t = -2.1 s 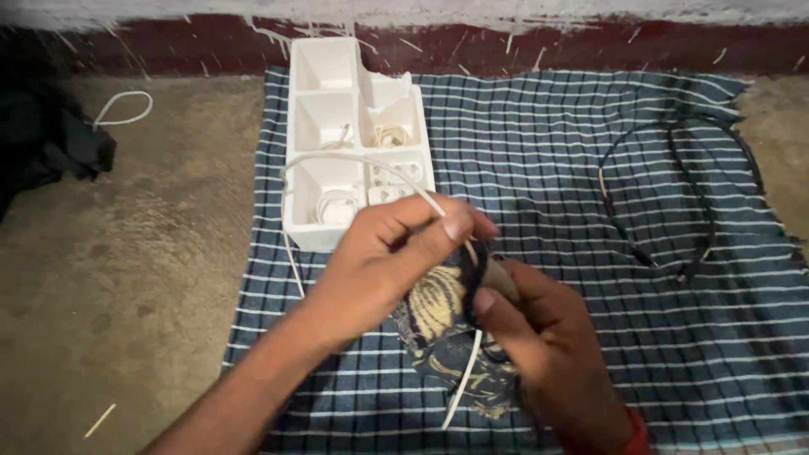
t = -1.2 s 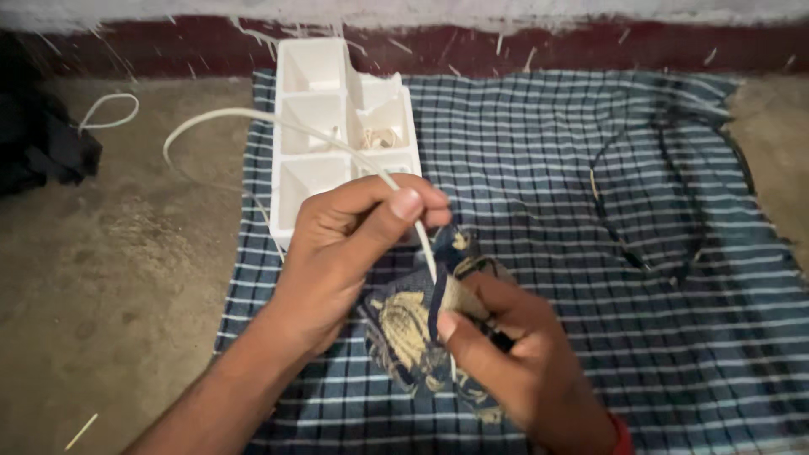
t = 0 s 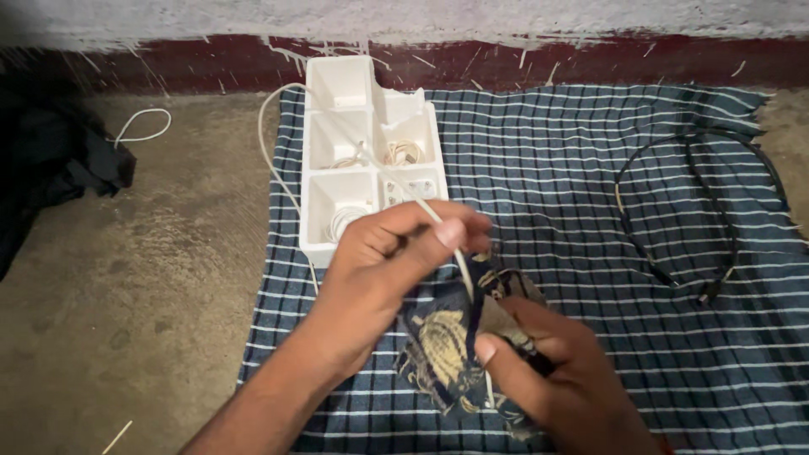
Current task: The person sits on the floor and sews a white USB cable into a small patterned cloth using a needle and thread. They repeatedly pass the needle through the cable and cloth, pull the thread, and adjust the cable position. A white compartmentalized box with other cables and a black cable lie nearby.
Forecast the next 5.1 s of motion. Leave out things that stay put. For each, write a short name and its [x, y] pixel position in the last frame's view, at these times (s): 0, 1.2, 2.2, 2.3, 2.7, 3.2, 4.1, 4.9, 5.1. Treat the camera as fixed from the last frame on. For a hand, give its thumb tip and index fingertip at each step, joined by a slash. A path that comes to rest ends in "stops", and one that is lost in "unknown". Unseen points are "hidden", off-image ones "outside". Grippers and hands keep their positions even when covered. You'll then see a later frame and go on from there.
long white USB cable: [284, 87] [210, 112] [266, 138] [266, 140] [266, 142] [265, 143] [269, 141] [269, 133] [269, 134]
small navy floral cloth: [461, 341] [471, 342] [489, 346] [489, 349] [513, 340] [494, 346] [530, 320] [540, 330] [536, 333]
left hand: [453, 228]/[480, 224] [470, 240]/[496, 252] [509, 306]/[512, 292] [506, 303]/[511, 289] [499, 292]/[500, 275] [493, 289]/[500, 272] [549, 344]/[505, 340] [518, 303]/[514, 288] [518, 300]/[512, 286]
right hand: [484, 349]/[471, 339] [509, 337]/[481, 326] [529, 309]/[519, 322] [528, 306]/[521, 325] [578, 280]/[554, 285] [534, 304]/[518, 300] [543, 312]/[538, 309] [582, 283]/[567, 275] [571, 295]/[558, 277]

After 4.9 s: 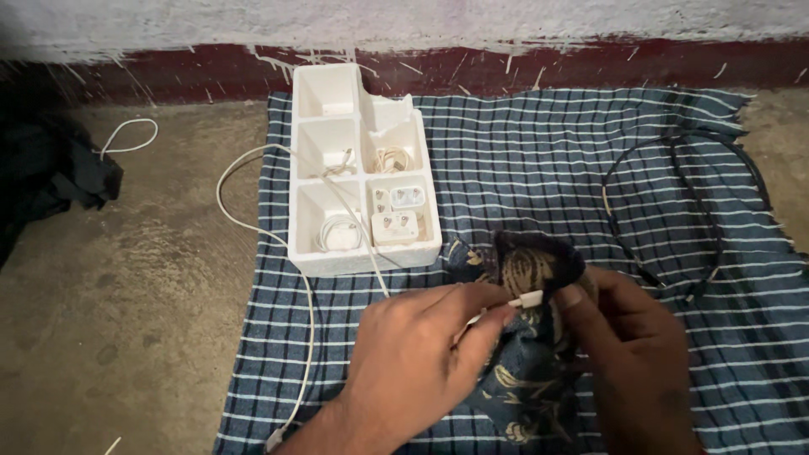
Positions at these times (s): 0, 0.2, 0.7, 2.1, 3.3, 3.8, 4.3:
small navy floral cloth: [528, 339] [525, 342] [533, 340] [520, 337] [536, 323] [505, 297] [470, 358]
left hand: [504, 316]/[500, 301] [504, 313]/[498, 299] [504, 313]/[493, 304] [505, 319]/[495, 313] [506, 326]/[519, 297] [505, 327]/[514, 301] [482, 288]/[488, 292]
right hand: [568, 291]/[554, 284] [558, 304]/[545, 286] [571, 294]/[561, 298] [540, 311]/[526, 304] [588, 289]/[551, 273] [532, 302]/[513, 289] [488, 323]/[471, 311]

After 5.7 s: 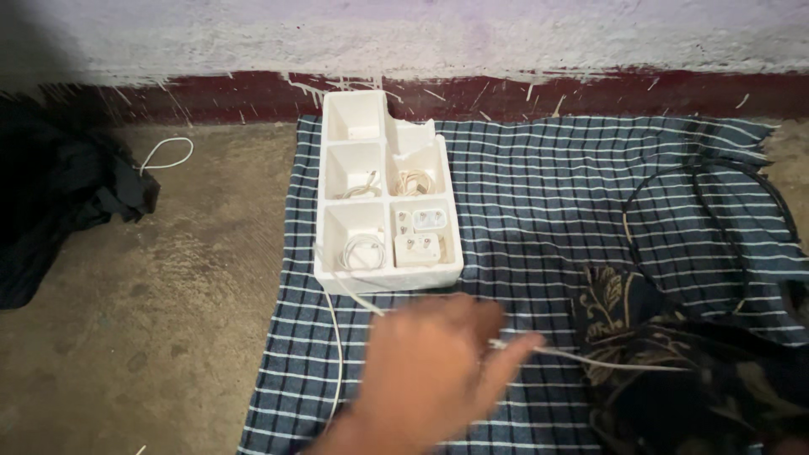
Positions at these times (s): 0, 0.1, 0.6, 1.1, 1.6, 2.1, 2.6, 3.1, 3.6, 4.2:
long white USB cable: [367, 305] [399, 350] [494, 423] [468, 437] [455, 445] [462, 442] [489, 429] [486, 305] [499, 286] [446, 253]
small navy floral cloth: [683, 367] [684, 369] [622, 352] [605, 322] [593, 329] [586, 330] [565, 343] [533, 360] [534, 352] [530, 349]
left hand: [532, 339]/[478, 354] [555, 363]/[519, 383] [532, 377]/[493, 378] [527, 289]/[551, 302] [500, 264]/[531, 277] [461, 250]/[490, 244] [442, 245]/[469, 252] [462, 275]/[484, 281] [464, 264]/[486, 280] [504, 290]/[496, 320]
right hand: [748, 326]/[721, 317] [757, 320]/[727, 309] [668, 309]/[661, 300] [567, 349]/[560, 340] [580, 343]/[573, 346] [578, 349]/[572, 358] [566, 356]/[557, 344] [541, 366]/[525, 354] [555, 355]/[544, 355] [552, 349]/[544, 352]

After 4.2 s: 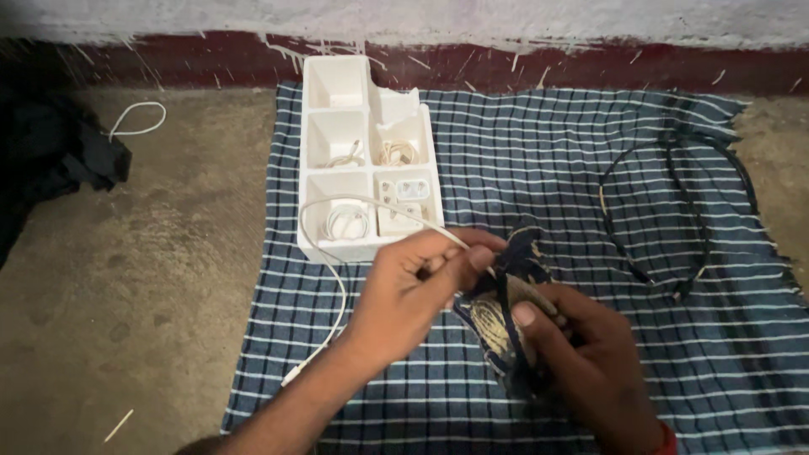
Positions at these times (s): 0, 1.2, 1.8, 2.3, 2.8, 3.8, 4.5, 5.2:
long white USB cable: [423, 222] [423, 200] [398, 202] [379, 200] [289, 223] [208, 288] [211, 286] [207, 295]
small navy floral cloth: [503, 316] [501, 319] [509, 318] [529, 323] [526, 322] [523, 319] [546, 325] [524, 304]
left hand: [479, 257]/[471, 287] [456, 237]/[472, 230] [439, 220]/[461, 223] [428, 220]/[449, 214] [404, 206]/[428, 223] [508, 279]/[482, 288] [504, 296]/[521, 341] [521, 368]/[506, 371]
right hand: [523, 315]/[516, 318] [518, 319]/[501, 312] [525, 323]/[508, 314] [548, 312]/[532, 306] [545, 312]/[534, 312] [526, 320]/[523, 313] [562, 294]/[559, 280] [560, 291]/[535, 273]

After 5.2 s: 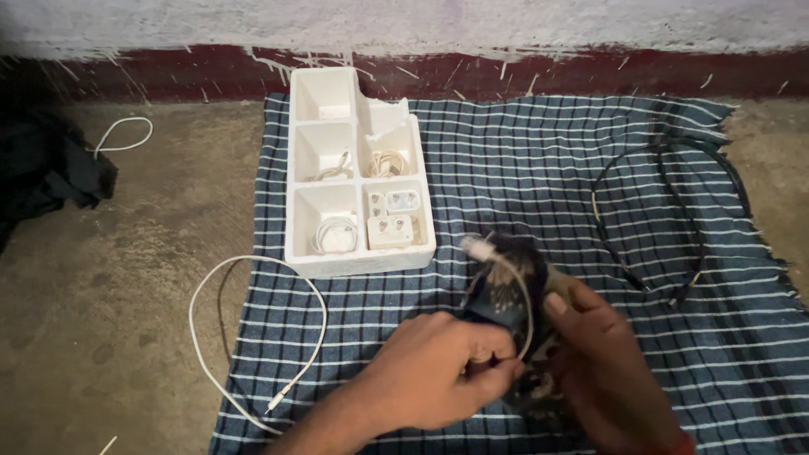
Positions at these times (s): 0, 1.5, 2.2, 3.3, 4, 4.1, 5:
small navy floral cloth: [516, 310] [514, 315] [524, 313] [502, 326] [495, 331] stops
left hand: [513, 375]/[498, 379] [482, 418]/[449, 414] [519, 350]/[502, 345] [509, 318]/[499, 302] [482, 290]/[480, 286] [487, 291]/[484, 288] [499, 305]/[489, 286]
right hand: [552, 296]/[527, 278] [552, 296]/[535, 297] [555, 282]/[532, 292] [532, 297]/[504, 280] [513, 313]/[503, 287] [511, 313]/[503, 292] [499, 326]/[497, 299]

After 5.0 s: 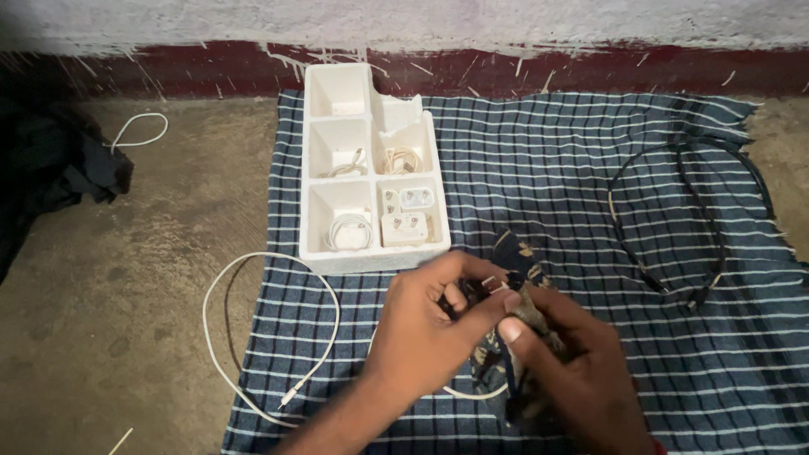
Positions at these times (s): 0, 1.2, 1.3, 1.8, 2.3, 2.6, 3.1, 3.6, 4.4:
small navy floral cloth: [512, 329] [519, 329] [520, 329] [524, 332] [522, 329] [534, 338] [524, 340] [544, 339] [517, 336]
left hand: [514, 302]/[504, 283] [511, 313]/[497, 298] [510, 313]/[497, 298] [513, 325]/[500, 306] [508, 322]/[494, 309] [512, 324]/[494, 309] [509, 328]/[500, 312] [527, 314]/[509, 296] [497, 269]/[496, 267]
right hand: [513, 324]/[511, 297] [542, 315]/[530, 315] [544, 319]/[531, 319] [543, 337]/[539, 349] [536, 345]/[519, 353] [584, 309]/[558, 312] [561, 314]/[545, 327] [659, 298]/[699, 257] [541, 322]/[522, 325]

